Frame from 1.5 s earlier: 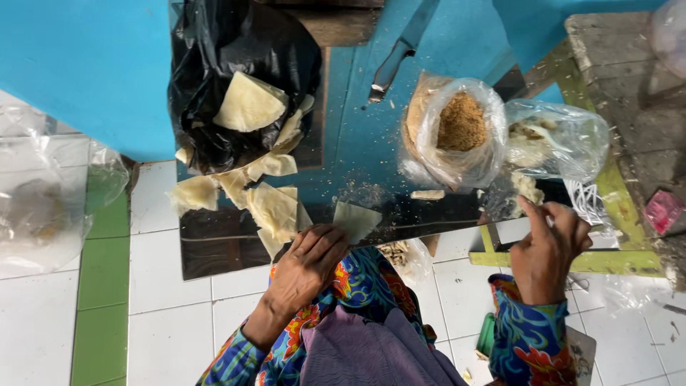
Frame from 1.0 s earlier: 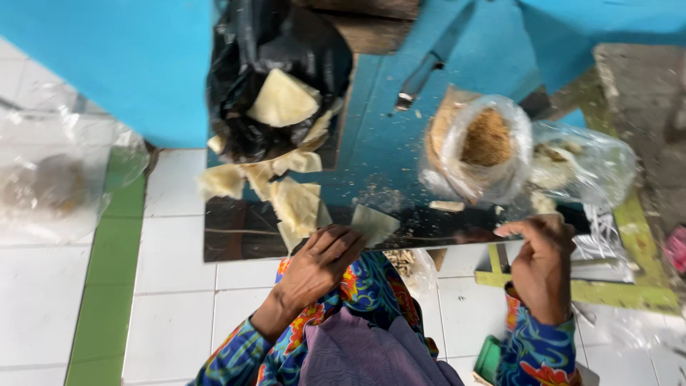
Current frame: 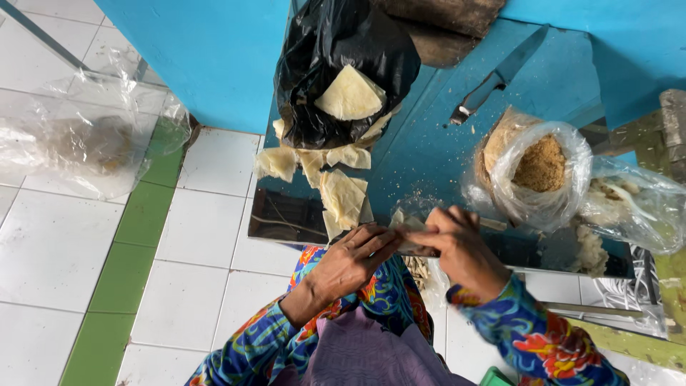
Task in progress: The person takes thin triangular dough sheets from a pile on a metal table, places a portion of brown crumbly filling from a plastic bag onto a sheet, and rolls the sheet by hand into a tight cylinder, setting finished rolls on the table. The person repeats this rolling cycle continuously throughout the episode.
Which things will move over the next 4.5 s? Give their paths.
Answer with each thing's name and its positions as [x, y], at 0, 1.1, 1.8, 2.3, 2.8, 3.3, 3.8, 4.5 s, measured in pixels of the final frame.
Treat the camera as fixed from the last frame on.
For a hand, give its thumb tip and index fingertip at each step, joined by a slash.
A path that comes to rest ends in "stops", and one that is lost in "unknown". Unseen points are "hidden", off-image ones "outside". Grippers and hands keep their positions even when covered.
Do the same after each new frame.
thin dough sheet for a roll: [407, 227] [410, 232] [403, 228] [409, 231] [403, 223] [396, 219] hidden hidden
left hand: [377, 261]/[397, 239] [390, 244]/[388, 237] [385, 249]/[388, 237] [390, 253]/[399, 235] [392, 254]/[407, 235] [393, 253]/[401, 232] [390, 228]/[390, 230] [389, 230]/[393, 218]
right hand: [442, 244]/[402, 230] [520, 167]/[526, 142] [426, 242]/[413, 227] [433, 239]/[431, 206] [417, 248]/[416, 212] [405, 235]/[398, 186] [408, 229]/[405, 174] [416, 223]/[415, 174]

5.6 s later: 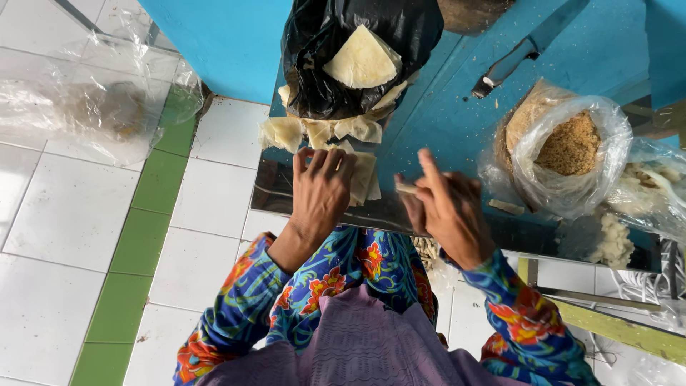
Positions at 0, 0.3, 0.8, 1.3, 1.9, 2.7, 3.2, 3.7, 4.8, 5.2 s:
thin dough sheet for a roll: [406, 188] [491, 202] hidden hidden [498, 206] stops
left hand: [349, 171]/[350, 158] [355, 168]/[353, 151] [416, 189]/[407, 182] [402, 228]/[414, 207] [399, 239]/[415, 217] [393, 240]/[415, 216] [397, 219]/[400, 210] [397, 218]/[407, 207] [406, 224]/[412, 207] [405, 227]/[421, 210]
right hand: [419, 195]/[431, 150] [506, 212]/[525, 179] [436, 202]/[465, 148] [477, 212]/[455, 176] [606, 260]/[600, 236] [445, 211]/[430, 180] [579, 166]/[572, 140] [567, 158]/[579, 124] [452, 223]/[439, 188] [443, 215]/[434, 183]

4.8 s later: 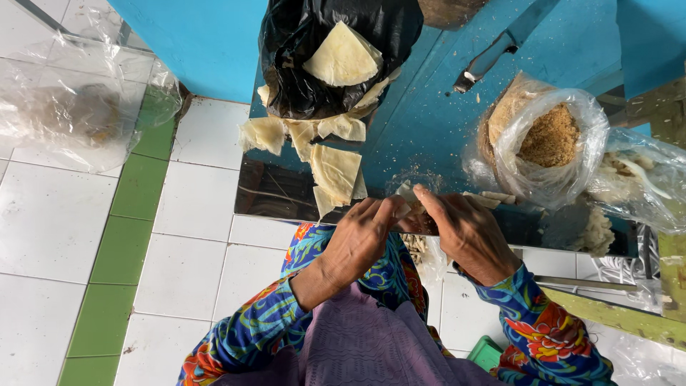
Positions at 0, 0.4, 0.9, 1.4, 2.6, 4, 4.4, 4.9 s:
thin dough sheet for a roll: [407, 202] [406, 194] hidden hidden hidden [483, 176] stops
stack of triangular dough sheets: [336, 173] [336, 173] [336, 173] [336, 173] [336, 173] [348, 174] [408, 190] [409, 229]
left hand: [393, 221]/[398, 204] [392, 224]/[407, 206] [400, 216]/[404, 197] [400, 210]/[401, 199] [389, 216]/[389, 196] [341, 178]/[345, 153] [340, 174]/[345, 147] [374, 169]/[401, 169]
right hand: [439, 218]/[424, 184] [429, 210]/[419, 179] [417, 206]/[415, 154] [411, 202]/[419, 156] [411, 209]/[413, 176] [353, 181]/[334, 124] [441, 186]/[406, 161] [429, 232]/[414, 176]

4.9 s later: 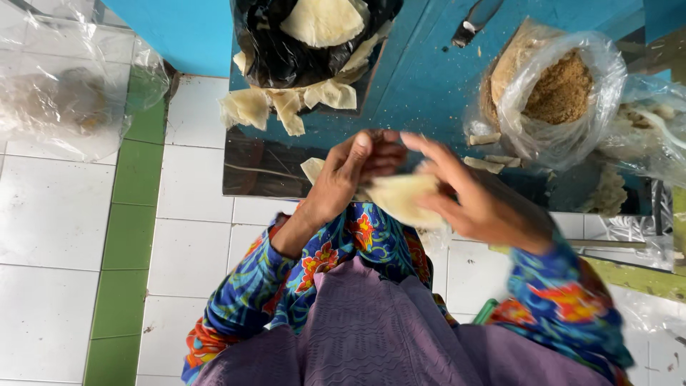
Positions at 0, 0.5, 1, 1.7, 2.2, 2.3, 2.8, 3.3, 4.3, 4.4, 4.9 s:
stack of triangular dough sheets: [406, 198] [354, 149] [344, 150] stops
thin dough sheet for a roll: hidden hidden [446, 130] [410, 175] [410, 175] [410, 174] [403, 173] [409, 174] [402, 175] [398, 182] [408, 171]
left hand: [366, 137]/[396, 135] [351, 157]/[346, 126] [323, 151]/[316, 109] [371, 209]/[393, 186] [369, 209]/[395, 185] [367, 211]/[393, 185] [373, 209]/[397, 185] [369, 210]/[392, 183] [386, 183]/[379, 179] stops
right hand: [428, 201]/[410, 141] [373, 168]/[369, 118] [462, 131]/[476, 89] [615, 240]/[604, 207] [594, 219]/[565, 195] [546, 208]/[515, 180] [406, 192]/[410, 149] [475, 178]/[460, 168] [418, 171]/[423, 159] [402, 179]/[401, 168] [436, 174]/[439, 152]

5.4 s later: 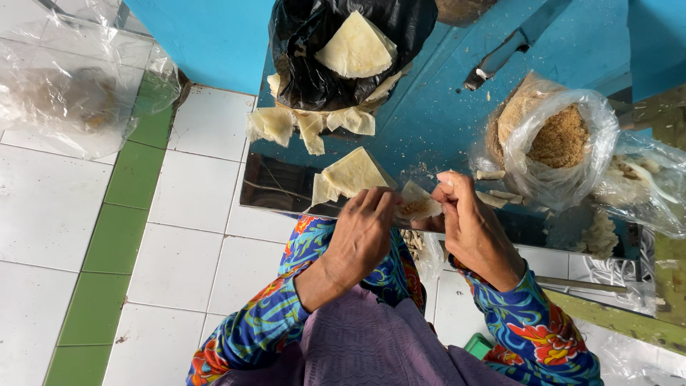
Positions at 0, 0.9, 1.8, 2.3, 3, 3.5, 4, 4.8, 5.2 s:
thin dough sheet for a roll: [417, 203] [415, 203] [413, 202] [411, 202] [411, 199] [410, 193] [409, 187] [409, 188] hidden
left hand: [381, 219]/[396, 200] [381, 219]/[388, 201] [382, 219]/[395, 196] [386, 208]/[383, 201] [381, 223]/[407, 209] [393, 219]/[404, 206] [394, 211]/[405, 194] [396, 215]/[404, 197] [397, 193]/[401, 181]
right hand: [446, 203]/[444, 174] [447, 211]/[445, 181] [444, 211]/[438, 186] [442, 214]/[435, 189] [433, 211]/[433, 181] [421, 224]/[421, 181] [413, 206]/[413, 157] [422, 206]/[426, 168] [417, 195]/[418, 148]

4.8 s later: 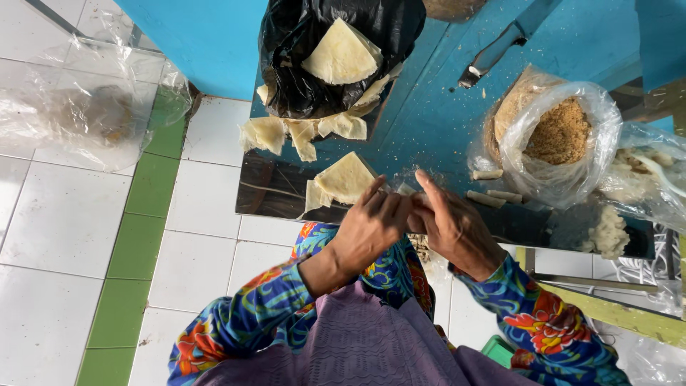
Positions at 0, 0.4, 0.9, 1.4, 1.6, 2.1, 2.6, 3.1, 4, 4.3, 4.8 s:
thin dough sheet for a roll: [406, 191] hidden hidden hidden [402, 188] [481, 185] [481, 185] [481, 185] hidden hidden hidden
thin dough sheet for a roll: hidden hidden hidden hidden hidden hidden hidden [367, 168] [415, 214] [418, 209] [413, 208]
left hand: [395, 218]/[402, 200] [397, 196]/[399, 184] [390, 212]/[394, 193] [399, 208]/[405, 172] [361, 188]/[355, 164] [338, 183]/[335, 155] [333, 177]/[324, 143] [334, 182]/[341, 163] [392, 234]/[395, 217] stops
right hand: [421, 208]/[421, 170] [416, 197]/[415, 149] [419, 203]/[417, 165] [427, 207]/[418, 168] [411, 201]/[420, 155] [405, 203]/[407, 164] [366, 168]/[371, 130] [386, 158]/[398, 123] [434, 222]/[402, 188] [431, 212]/[424, 170] [445, 213]/[433, 194]

